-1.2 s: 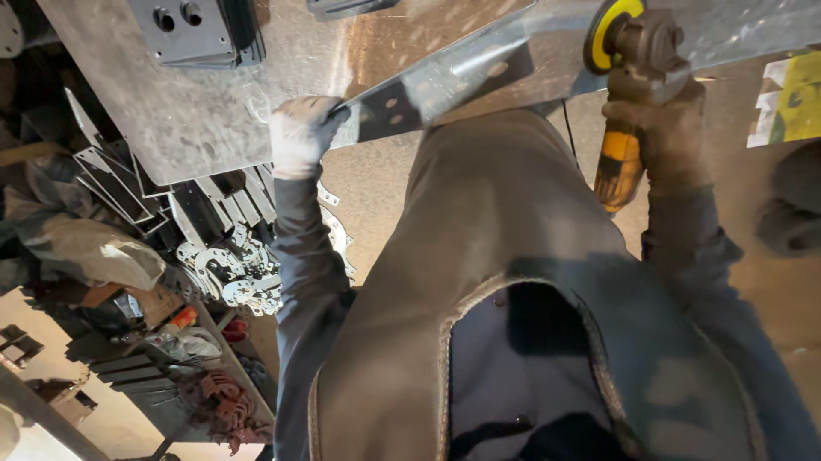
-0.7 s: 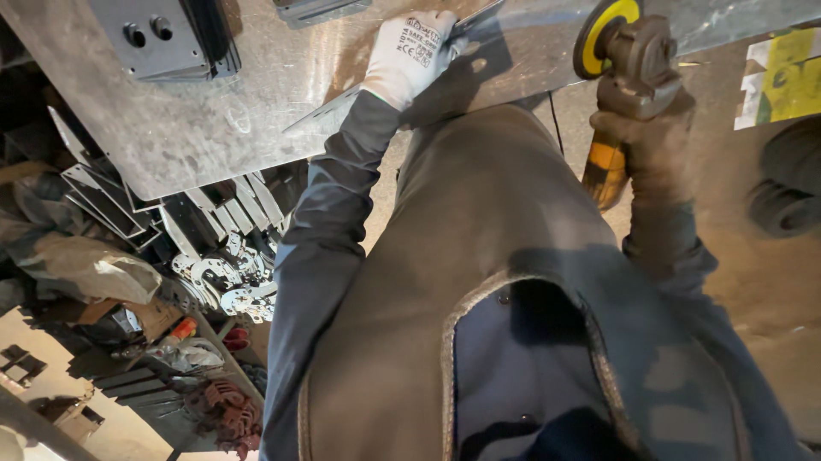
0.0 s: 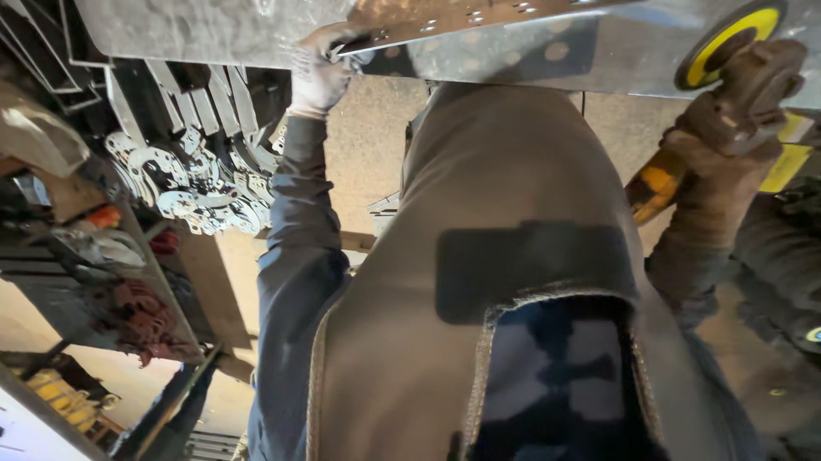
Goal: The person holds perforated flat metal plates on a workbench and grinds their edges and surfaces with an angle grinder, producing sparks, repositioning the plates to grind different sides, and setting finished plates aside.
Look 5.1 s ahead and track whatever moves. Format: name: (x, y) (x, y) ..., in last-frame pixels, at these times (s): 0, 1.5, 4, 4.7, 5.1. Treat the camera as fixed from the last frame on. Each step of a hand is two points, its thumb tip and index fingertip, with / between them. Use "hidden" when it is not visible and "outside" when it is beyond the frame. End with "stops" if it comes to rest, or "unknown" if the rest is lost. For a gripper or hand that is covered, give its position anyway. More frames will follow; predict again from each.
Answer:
yellow angle grinder: (725, 109) (609, 93) (725, 150) (701, 139) (713, 150)
long perforated metal plate: (468, 23) (493, 44) hidden (631, 65) (642, 69)
left hand: (381, 43)/(369, 23) (429, 87)/(454, 52) unknown
right hand: (672, 135)/(696, 117) (577, 158)/(606, 77) (677, 165)/(717, 135) (665, 151)/(691, 127) (676, 160)/(697, 122)

